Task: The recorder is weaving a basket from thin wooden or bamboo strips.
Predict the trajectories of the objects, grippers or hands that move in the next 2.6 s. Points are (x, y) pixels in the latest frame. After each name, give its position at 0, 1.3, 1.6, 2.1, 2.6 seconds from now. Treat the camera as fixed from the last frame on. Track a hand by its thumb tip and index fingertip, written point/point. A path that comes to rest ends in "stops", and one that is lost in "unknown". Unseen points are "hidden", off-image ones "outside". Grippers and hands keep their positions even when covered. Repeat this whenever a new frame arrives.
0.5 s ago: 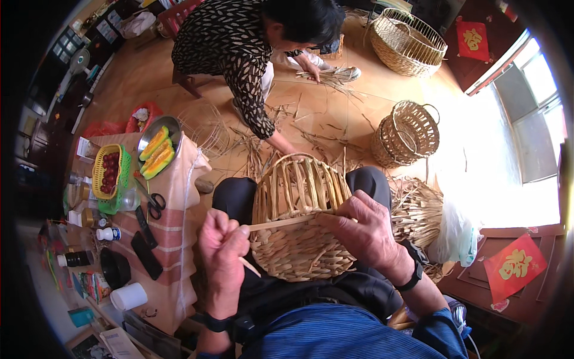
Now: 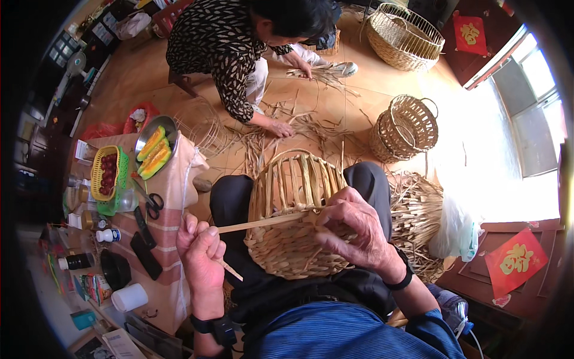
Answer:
long flat weaving strip: (258, 223) (217, 242) (181, 251) (263, 268) (316, 220)
left hand: (214, 229)/(190, 231) (143, 248)/(140, 242) (123, 257)/(116, 253) (214, 258)/(206, 253) (280, 223)/(273, 205)
right hand: (317, 237)/(320, 222) (284, 226)/(281, 215) (229, 242)/(230, 233) (306, 279)/(301, 264) (323, 232)/(324, 222)

